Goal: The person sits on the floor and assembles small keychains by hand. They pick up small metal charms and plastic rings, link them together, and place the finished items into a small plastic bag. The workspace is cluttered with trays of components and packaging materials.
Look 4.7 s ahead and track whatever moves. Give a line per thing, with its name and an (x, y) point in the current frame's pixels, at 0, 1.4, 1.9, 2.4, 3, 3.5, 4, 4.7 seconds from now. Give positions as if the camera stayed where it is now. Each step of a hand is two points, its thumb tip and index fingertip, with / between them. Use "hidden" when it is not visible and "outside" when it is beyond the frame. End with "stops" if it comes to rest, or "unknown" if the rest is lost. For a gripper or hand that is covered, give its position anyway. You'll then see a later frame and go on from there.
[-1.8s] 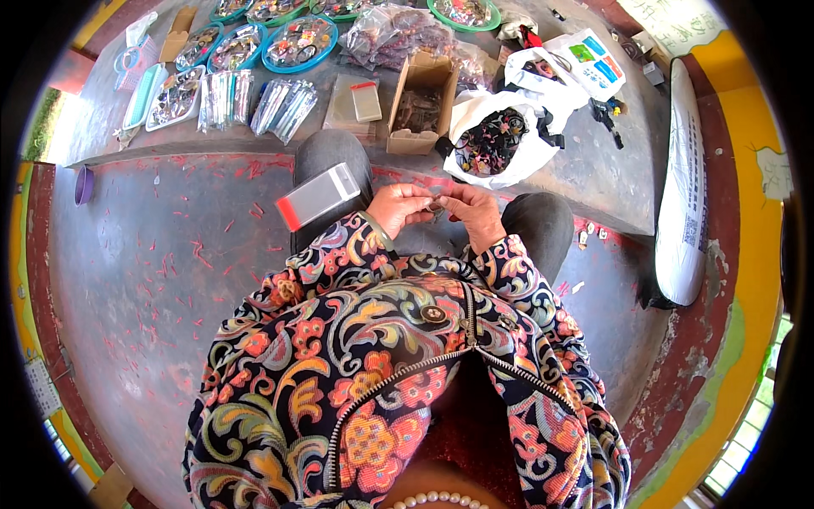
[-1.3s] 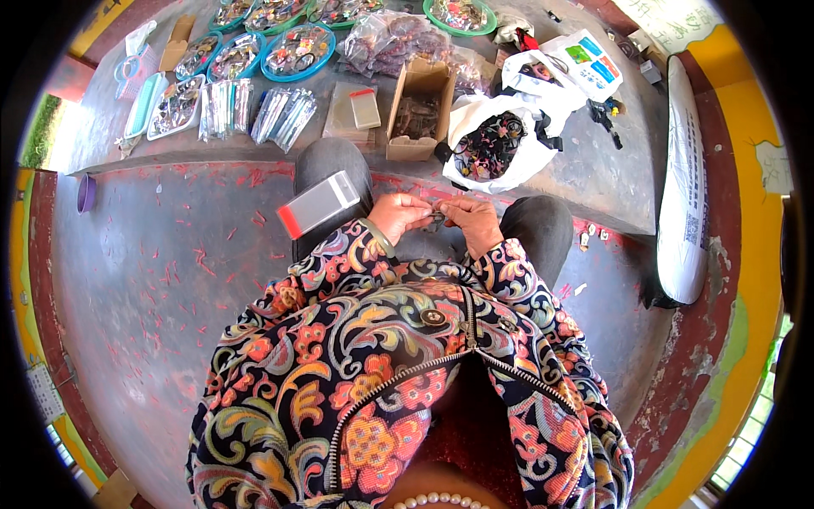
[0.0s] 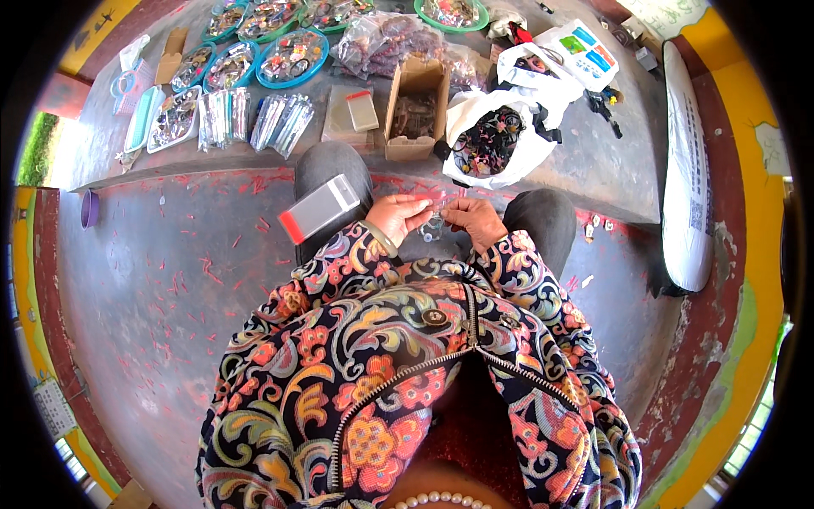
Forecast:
left hand: (420, 200)/(427, 201) (426, 227)/(438, 218) (426, 226)/(436, 221) (429, 225)/(437, 222) (430, 215)/(435, 212) (429, 216)/(436, 210) (429, 210)/(437, 210) (419, 204)/(432, 207)
right hand: (444, 212)/(443, 215) (437, 223)/(438, 217) (436, 225)/(437, 215) (435, 225)/(436, 215) (441, 209)/(442, 206) (438, 212)/(441, 209) (447, 204)/(447, 201) (614, 202)/(607, 205)

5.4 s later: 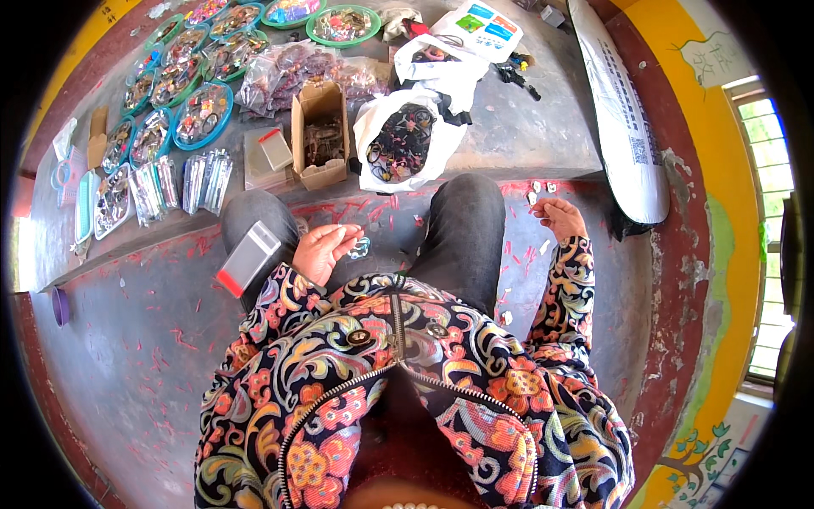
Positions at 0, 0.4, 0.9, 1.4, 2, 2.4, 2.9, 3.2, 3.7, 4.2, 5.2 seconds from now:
right hand: (547, 204)/(540, 204) (550, 214)/(546, 224) (407, 223)/(402, 216) (372, 229)/(373, 226) (376, 228)/(368, 223) (381, 225)/(371, 226) (380, 227)/(369, 226) (378, 222)/(370, 208) (373, 227)/(373, 230) (370, 229)/(368, 232) (380, 215)/(377, 223)

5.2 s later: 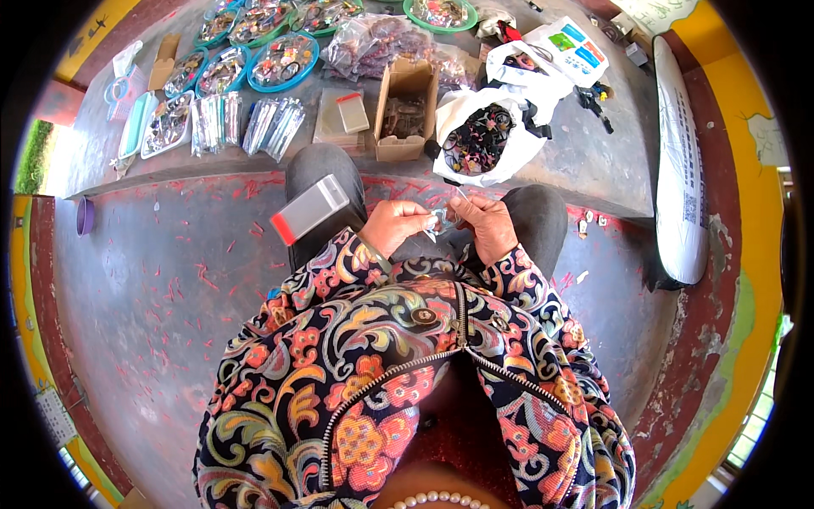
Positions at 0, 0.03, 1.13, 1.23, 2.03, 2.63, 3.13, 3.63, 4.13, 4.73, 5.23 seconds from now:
left hand: (432, 221)/(435, 224) (432, 220)/(436, 224) (422, 206)/(427, 219) (421, 210)/(427, 226) (426, 212)/(429, 215) stops
right hand: (457, 202)/(450, 209) (456, 202)/(450, 209) (451, 217)/(449, 197) (446, 226)/(442, 204) (447, 211)/(444, 213) (447, 216)/(446, 214) (448, 206)/(447, 209) stops

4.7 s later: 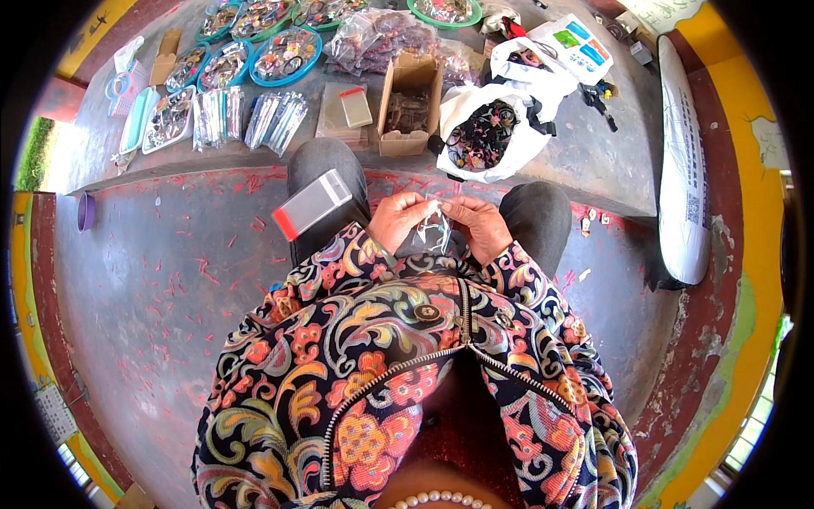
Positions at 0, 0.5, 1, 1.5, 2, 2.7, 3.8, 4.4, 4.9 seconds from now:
small clear bag with teal ring trinket: (432, 228) (440, 215) (436, 221) (436, 214) (438, 208) (441, 201) (417, 99) hidden hidden
left hand: (432, 205)/(435, 211) (432, 210)/(432, 219) (431, 209)/(431, 216) (428, 205)/(431, 210) (421, 195)/(426, 199) (430, 207)/(436, 212) (424, 199)/(430, 211) (430, 210)/(434, 217) (427, 240)/(424, 242)
right hand: (449, 206)/(445, 206) (454, 201)/(453, 201) (450, 205)/(447, 205) (457, 200)/(456, 204) (465, 193)/(458, 199) (468, 190)/(461, 196) (449, 113)/(444, 118) (357, 177)/(362, 179) (341, 191)/(351, 192)

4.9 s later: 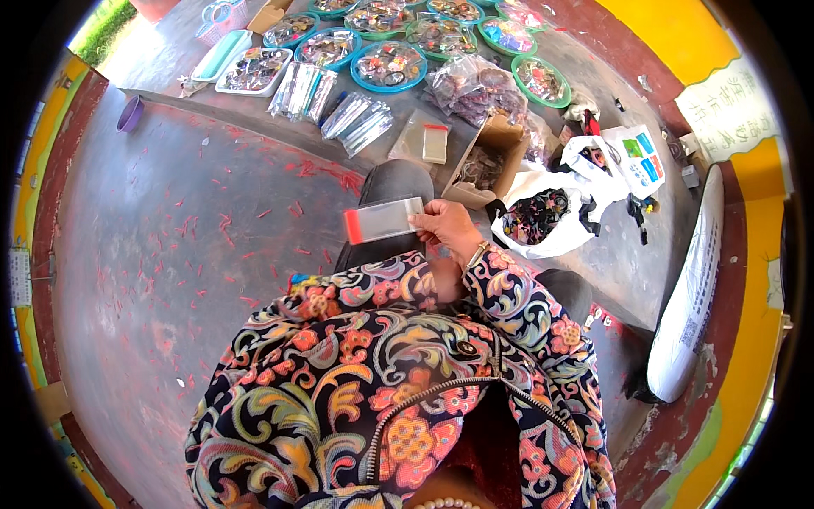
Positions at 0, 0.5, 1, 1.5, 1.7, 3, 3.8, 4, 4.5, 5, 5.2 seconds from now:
single clear bag with red strip: hidden hidden (405, 212) (413, 210) (426, 201) (480, 266) (478, 269) (479, 268) (481, 262) (480, 248) (474, 246)
left hand: (466, 290)/(461, 291) (383, 233)/(381, 196) (387, 236)/(386, 197) (387, 235)/(376, 189) (385, 236)/(372, 189) (474, 257)/(482, 260) (474, 259)/(480, 262) (474, 259)/(480, 261) (480, 264)/(485, 261) (479, 255)/(487, 258) (470, 248)/(476, 255)
right hand: (411, 218)/(417, 222) (418, 214)/(420, 217) (427, 211)/(428, 216) (445, 203)/(439, 212) (463, 202)/(456, 210) (496, 270)/(490, 265) (489, 272)/(488, 272) (487, 274)/(488, 275) (490, 267)/(497, 272) (477, 268)/(487, 262) (481, 265)/(489, 260)

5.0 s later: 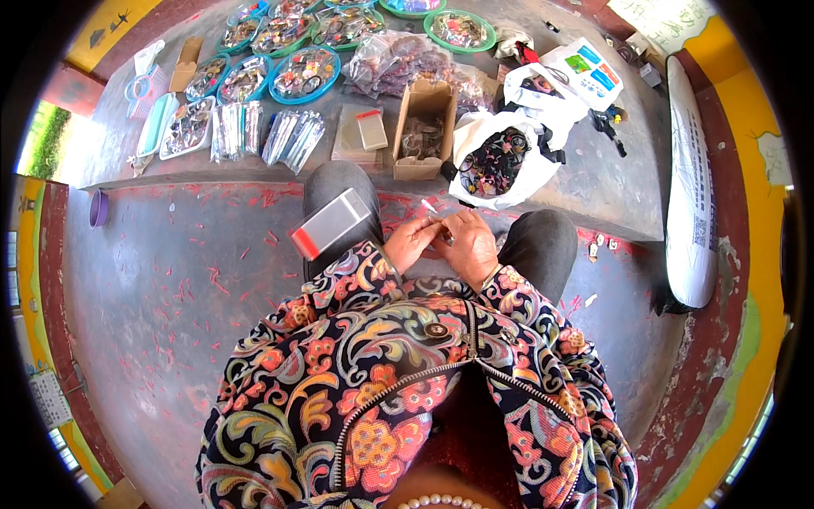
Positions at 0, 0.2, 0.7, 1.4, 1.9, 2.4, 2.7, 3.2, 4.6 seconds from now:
single clear bag with red strip: (435, 219) (430, 218) (435, 228) (432, 232) (438, 242) (430, 240) stops
left hand: (435, 226)/(447, 225) (426, 222)/(436, 226) (432, 229)/(438, 229) (420, 218)/(432, 222) (428, 236)/(437, 233) (428, 244)/(427, 239) (430, 243)/(431, 239) (428, 237)/(431, 238) (425, 231)/(432, 227)
right hand: (440, 239)/(447, 230) (442, 235)/(450, 227) (450, 240)/(448, 240) (450, 244)/(452, 244) (452, 246)/(453, 239) (442, 254)/(444, 248) (448, 253)/(447, 248) (446, 253)/(444, 253) (439, 253)/(442, 250)

